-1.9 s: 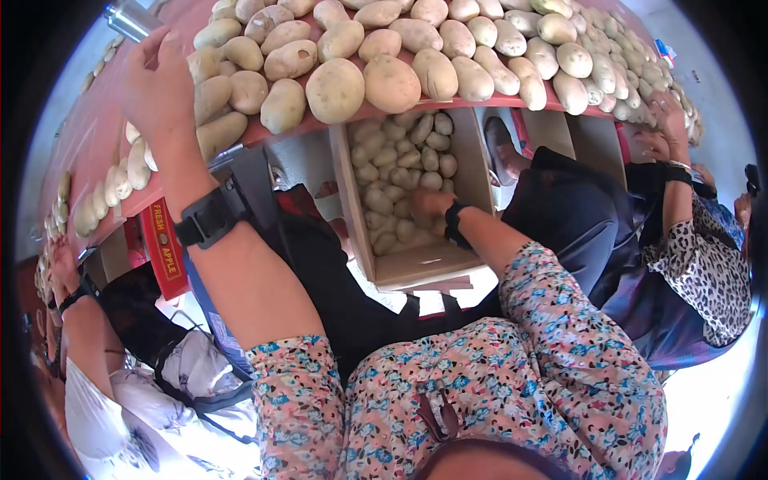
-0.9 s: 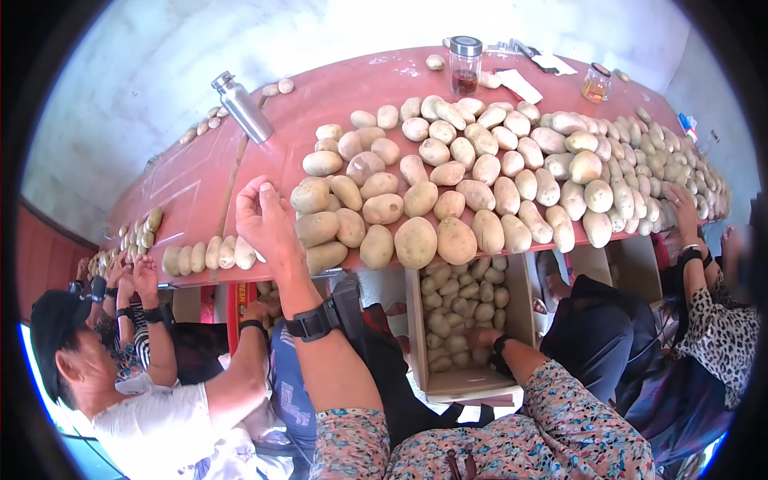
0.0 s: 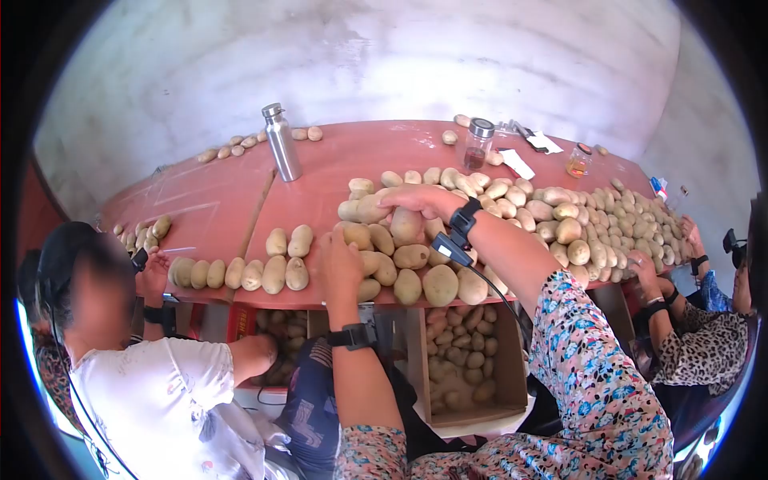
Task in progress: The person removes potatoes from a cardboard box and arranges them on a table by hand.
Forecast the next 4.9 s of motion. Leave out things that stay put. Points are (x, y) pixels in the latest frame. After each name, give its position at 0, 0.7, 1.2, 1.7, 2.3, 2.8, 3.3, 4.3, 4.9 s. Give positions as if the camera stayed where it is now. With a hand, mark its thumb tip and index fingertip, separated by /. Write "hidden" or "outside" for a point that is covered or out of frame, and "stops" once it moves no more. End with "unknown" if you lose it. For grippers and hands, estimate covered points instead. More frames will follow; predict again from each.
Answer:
large oval tan potato: (407, 224) (409, 242) (394, 265) (389, 272) stops
left hand: (354, 242)/(341, 226) (349, 233)/(332, 220) (352, 230)/(336, 219) (354, 235)/(338, 224) (362, 236)/(347, 224) (364, 235)/(348, 223) (363, 230)/(347, 219) (365, 220)/(353, 209) (360, 219)/(348, 208)
right hand: (374, 198)/(381, 209) (385, 216)/(401, 228) (390, 253)/(401, 247) (385, 296)/(396, 250) (387, 299)/(392, 252) (387, 293)/(397, 253) (438, 350)/(442, 351) (464, 372)/(461, 361) (464, 374)/(462, 366)

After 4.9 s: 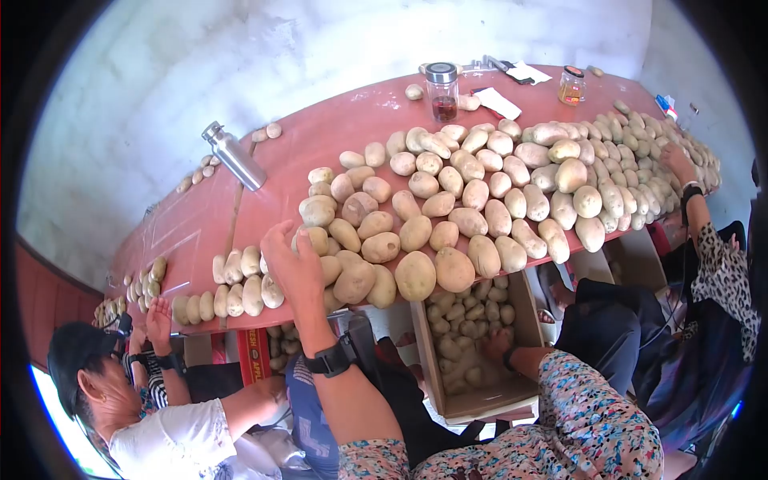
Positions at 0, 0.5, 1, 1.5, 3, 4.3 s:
round yellowish potato: hidden (479, 377) (415, 312) (349, 241) stops
round pale potato: hidden (454, 374) (363, 221) (352, 212) (338, 190) (338, 190)
left hand: (300, 227)/(286, 219) (295, 236)/(283, 227) (310, 246)/(301, 234) (311, 246)/(299, 231) (314, 226)/(300, 218) (319, 212)/(312, 205)
right hand: (484, 348)/(482, 339) (447, 374)/(441, 366) (351, 235)/(359, 209) (361, 214)/(350, 194) (365, 281)/(358, 264) (464, 337)/(471, 319)

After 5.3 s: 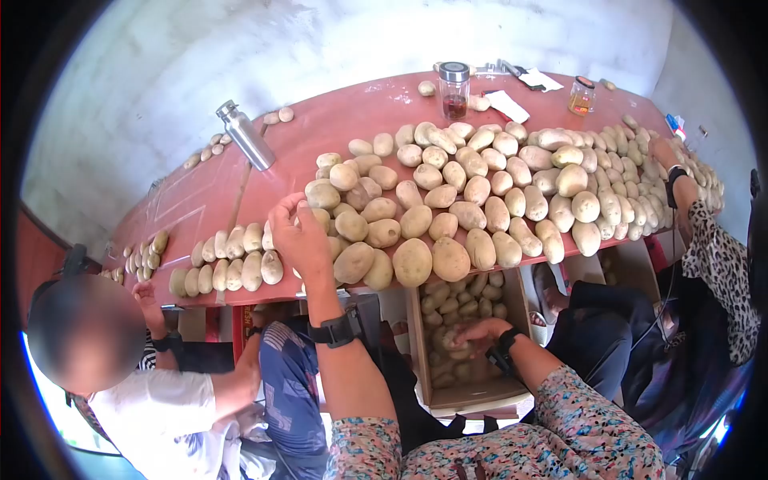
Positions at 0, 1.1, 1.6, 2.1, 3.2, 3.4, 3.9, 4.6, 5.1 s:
plump beige potato: (457, 342) (368, 187) (360, 194) stops
long blemished potato: hidden hidden hidden hidden hidden hidden hidden (438, 324) (406, 241)
left hand: (302, 201)/(300, 194) (293, 207)/(292, 201) (319, 198)/(317, 192) (313, 196)/(311, 188) (336, 188)/(333, 182) (332, 190)/(330, 184) (316, 193)/(314, 186) (339, 188)/(342, 183) (346, 239)/(345, 231)
right hand: (452, 339)/(451, 334) (351, 194)/(373, 180) (387, 236)/(401, 210) (416, 189)/(425, 173) (489, 302)/(486, 297) (486, 308)/(482, 297) (487, 322)/(477, 310) (458, 342)/(449, 340) (415, 250)/(415, 218)

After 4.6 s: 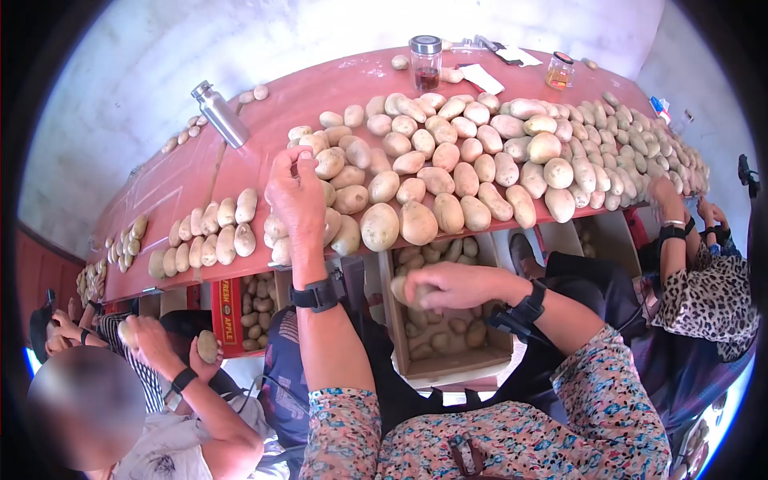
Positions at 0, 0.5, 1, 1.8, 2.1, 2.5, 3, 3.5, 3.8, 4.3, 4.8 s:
long blemished potato: (408, 289) (371, 204) (346, 201) (350, 203) stops
left hand: (303, 152)/(307, 148) (311, 202)/(310, 194) (356, 215)/(335, 201) (374, 217)/(356, 193) (489, 296)/(496, 272) (474, 308)/(476, 303) (459, 293)/(457, 290) (450, 289)/(447, 291) (452, 294)/(452, 296) (457, 286)/(458, 280) (461, 291)/(465, 285)
right hand: (427, 305)/(418, 303) (378, 209)/(377, 178) (396, 174)/(387, 175) (463, 206)/(457, 210) (542, 163)/(531, 169) (524, 237)/(520, 247) (488, 288)/(491, 284) (494, 286)/(497, 285) (474, 299)/(475, 296) (456, 321)/(456, 317) (460, 328)/(460, 324)

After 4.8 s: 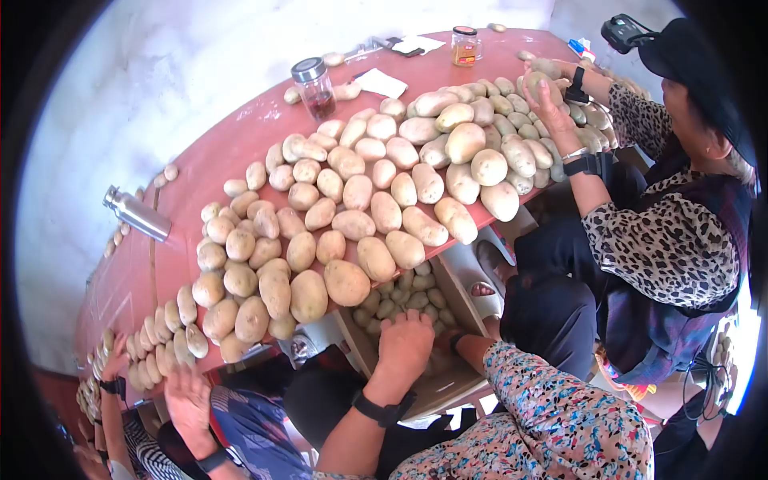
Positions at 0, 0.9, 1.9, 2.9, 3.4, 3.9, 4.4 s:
large pinkish-yellow potato: hidden (447, 335) (415, 278) (454, 186) (459, 189) (467, 191) (467, 191)
left hand: (417, 332)/(419, 324) (451, 324)/(443, 301) (410, 258)/(414, 264) (437, 272)/(438, 271) (450, 301)/(444, 297) (396, 315)/(396, 314) (396, 322)/(396, 317)
right hand: (437, 347)/(435, 343) (447, 343)/(438, 330) (441, 294)/(421, 254) (463, 208)/(463, 173) (470, 210)/(471, 176) (433, 313)/(425, 298) (431, 321)/(429, 318)

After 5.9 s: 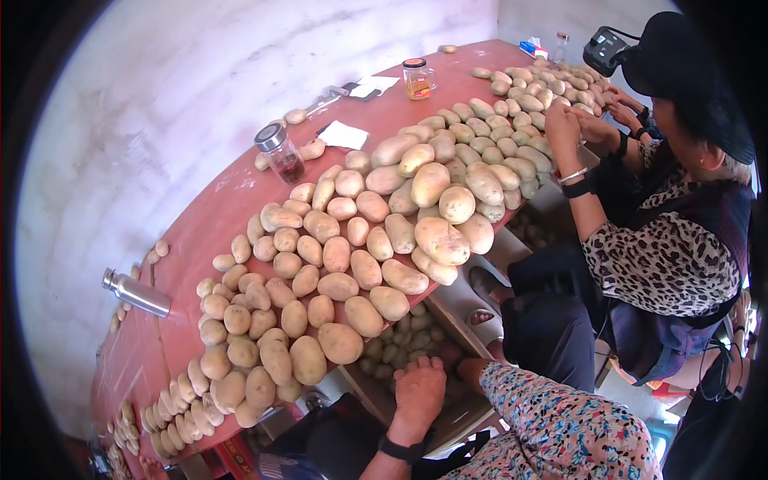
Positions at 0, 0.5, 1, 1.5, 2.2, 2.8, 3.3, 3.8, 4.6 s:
oblong tan potato: hidden hidden hidden (438, 360) (403, 209) (409, 208) stops
oval beige potato: hidden hidden hidden (397, 367) (407, 371) (420, 370) (389, 336) (379, 192) (378, 205)
left hand: (431, 377)/(431, 365) (434, 378)/(432, 366) (423, 374)/(414, 356) (368, 338)/(390, 324) (411, 353)/(409, 341) (410, 355)/(414, 337) (383, 347)/(375, 316) (424, 361)/(428, 349) (475, 413)/(474, 410)
right hand: (484, 230)/(484, 230) (532, 101)/(532, 103) (439, 341)/(433, 337) (433, 379)/(395, 361) (405, 219)/(393, 210) (412, 196)/(409, 192) (397, 357)/(364, 332) (384, 190)/(365, 176) (420, 410)/(423, 400)

